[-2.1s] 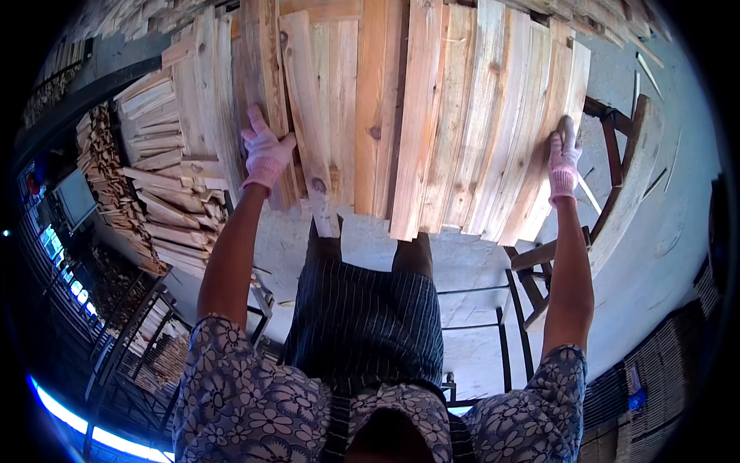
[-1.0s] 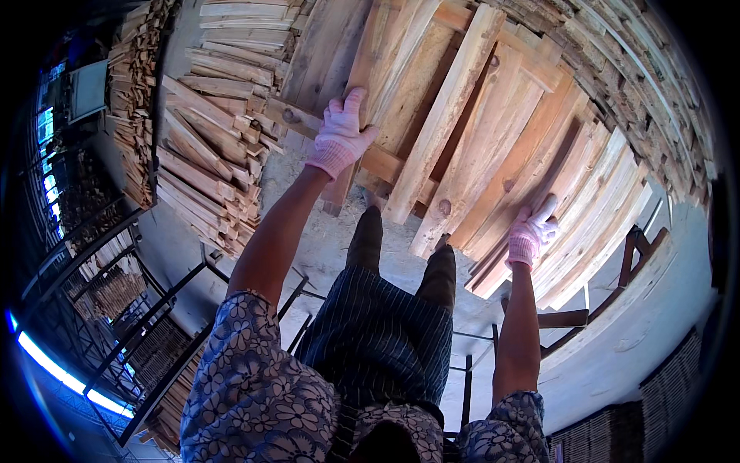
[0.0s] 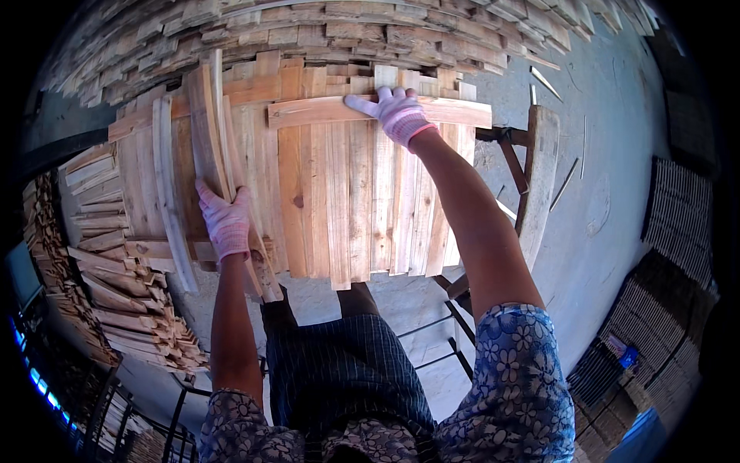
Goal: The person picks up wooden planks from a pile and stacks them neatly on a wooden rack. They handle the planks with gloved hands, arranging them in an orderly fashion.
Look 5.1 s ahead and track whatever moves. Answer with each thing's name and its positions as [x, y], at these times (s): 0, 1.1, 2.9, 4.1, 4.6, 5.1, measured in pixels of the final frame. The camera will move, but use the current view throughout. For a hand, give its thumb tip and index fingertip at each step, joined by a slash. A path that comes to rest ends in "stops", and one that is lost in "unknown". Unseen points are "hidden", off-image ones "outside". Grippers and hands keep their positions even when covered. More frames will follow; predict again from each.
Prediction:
pinkish wooden plank: [379, 111] [427, 115] [373, 115] stops
small bunch of tan planks: [222, 162] [366, 286] [388, 255] [372, 272] [355, 261] [347, 258]
tan plank with a dark knot: hidden [216, 191] [216, 191] [216, 191] [216, 191] [219, 163]
left hand: [240, 189]/[196, 184] [377, 281]/[385, 274] [262, 254]/[273, 231] [263, 231]/[271, 214] [256, 231]/[260, 205] [246, 209]/[219, 179]
right hand: [391, 116]/[351, 98] [398, 116]/[369, 94] [413, 252]/[388, 248] [397, 254]/[418, 262] [386, 274]/[378, 247] [377, 256]/[354, 241]

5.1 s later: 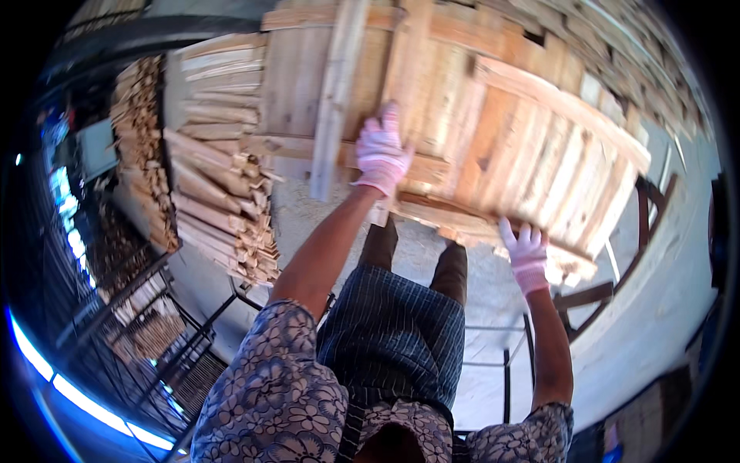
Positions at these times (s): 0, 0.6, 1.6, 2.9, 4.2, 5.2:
small bunch of tan planks: [491, 231] [526, 239] stops
whitish wooden plank: [338, 93] [336, 84] [371, 98] [278, 88] stops
tan plank with a dark knot: [404, 87] [303, 94] [273, 64] [261, 88] stops
bundle of mixed wooden planks: hidden hidden hidden [221, 159] [212, 201] [420, 122]
left hand: [409, 145]/[390, 103] [324, 174]/[300, 137] [288, 105]/[274, 77] [221, 155]/[215, 167] [203, 232]/[229, 230] [373, 207]/[368, 182]
right hand: [516, 240]/[504, 217] [404, 180]/[411, 143] [361, 112]/[394, 90] [266, 106]/[288, 114] [208, 201]/[224, 192] [401, 154]/[437, 138]

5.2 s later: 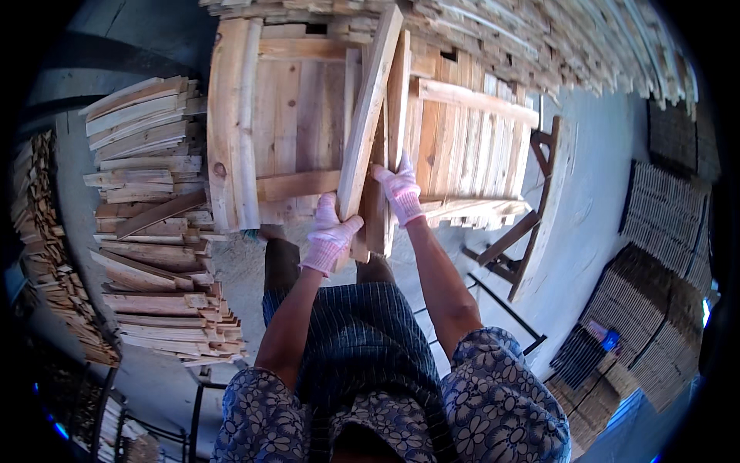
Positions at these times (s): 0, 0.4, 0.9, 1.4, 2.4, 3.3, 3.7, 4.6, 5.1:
bundle of mixed wooden planks: [376, 139] [416, 163] [394, 143] [337, 128] [352, 126] [360, 125] [358, 123] [349, 121] [354, 124]
dark brown plank: [162, 214] [162, 214] [162, 214] [162, 214] [162, 214] [163, 214] [140, 225] [160, 211] [163, 239]
left hand: [356, 221]/[339, 202] [413, 251]/[399, 223] [369, 157]/[336, 123] [303, 129]/[261, 100] [184, 215]/[190, 216] [195, 201]/[188, 216] [165, 222]/[161, 218] [190, 233]/[208, 218] [186, 241]/[209, 224]
right hand: [368, 169]/[386, 149] [459, 205]/[470, 192] [427, 181]/[449, 161] [344, 155]/[372, 123] [374, 108]/[403, 93] [377, 96]/[414, 87] [385, 101]/[417, 90] [376, 105]/[406, 88] [377, 102]/[405, 86]

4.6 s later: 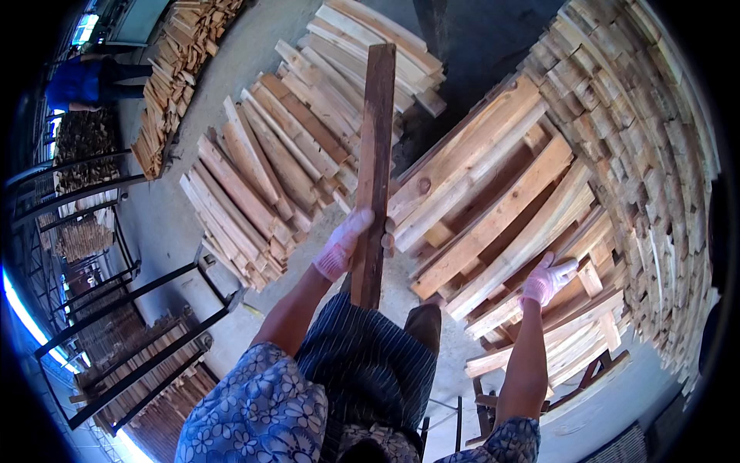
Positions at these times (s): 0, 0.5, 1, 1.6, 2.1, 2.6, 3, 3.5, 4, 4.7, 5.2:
bundle of mixed wooden planks: [526, 241] [525, 246] [536, 256] [547, 265] [533, 240] [519, 240] [520, 241] [498, 214] [495, 214] [494, 204] [494, 204]
dark brown plank: [373, 176] [334, 202] [208, 100] hidden hidden hidden hidden hidden hidden hidden hidden
pale cream plank: hidden hidden [244, 155] [244, 153] [489, 168] [477, 164] [483, 159] [485, 156] [481, 158] hidden hidden
left hand: [367, 211]/[385, 211] [355, 210]/[380, 215] [222, 113]/[236, 113] [268, 182]/[251, 173] [414, 264]/[412, 228] [419, 225]/[420, 205] [428, 230]/[433, 199] [423, 226]/[432, 200] [440, 163]/[449, 150] [314, 237]/[316, 234] [259, 259]/[282, 257]
right hand: [553, 252]/[579, 260] [555, 251]/[579, 257] [562, 256]/[586, 263] [563, 261]/[587, 267] [552, 252]/[579, 263] [549, 250]/[575, 262] [532, 233]/[570, 255] [505, 210]/[543, 217] [513, 213]/[530, 221] [369, 190]/[383, 169] [259, 215]/[280, 194]

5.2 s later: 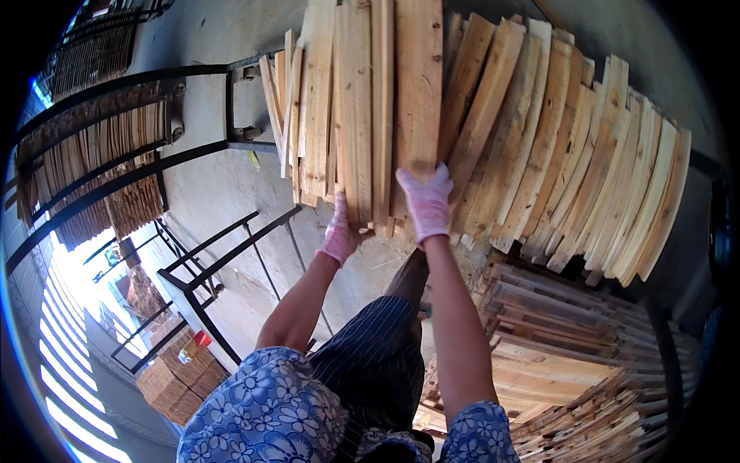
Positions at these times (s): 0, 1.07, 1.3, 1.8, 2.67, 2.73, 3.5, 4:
thick bundle of light planks: [387, 110] [390, 282] [422, 289] [530, 409] [518, 401] [520, 402] [539, 393] [526, 404]
left hand: [337, 191]/[358, 196] [363, 286]/[386, 279] [391, 288]/[399, 279] [471, 396]/[486, 355] [507, 356]/[536, 347] [508, 362]/[537, 353] [501, 372]/[534, 341] [493, 356]/[535, 351]
right hand: [401, 172]/[439, 165] [422, 314]/[429, 279] [424, 295]/[447, 255] [466, 402]/[486, 391] [480, 398]/[478, 408] [487, 395]/[482, 410] [497, 368]/[510, 385] [478, 394]/[489, 404]

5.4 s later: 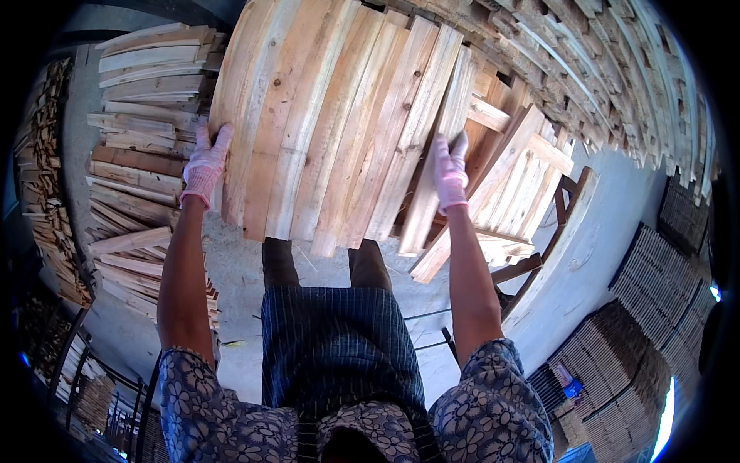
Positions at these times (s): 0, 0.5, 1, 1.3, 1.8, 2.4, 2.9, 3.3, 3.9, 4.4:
long pinkish-tan plank: [486, 191] [479, 191] [375, 171] [353, 161] stops
bundle of tan wooden planks: hidden hidden [143, 248] [143, 248] [140, 241] [138, 242] [160, 282] [210, 216] [500, 185] [491, 182]
left hand: [226, 131]/[206, 126] [223, 152]/[218, 131] [232, 133]/[213, 122] [181, 260]/[189, 267] [187, 263]/[209, 251] [162, 246]/[179, 251] [183, 299]/[203, 289] [243, 313]/[218, 263] [473, 217]/[455, 185] [431, 181]/[433, 165]
right hand: [432, 137]/[458, 132] [472, 167]/[506, 163] [368, 157]/[400, 131] [205, 201]/[200, 170] [166, 249]/[168, 219] [152, 240]/[169, 216] [165, 285]/[175, 239] [241, 280]/[266, 209] [484, 200]/[510, 192] [496, 210]/[513, 197]

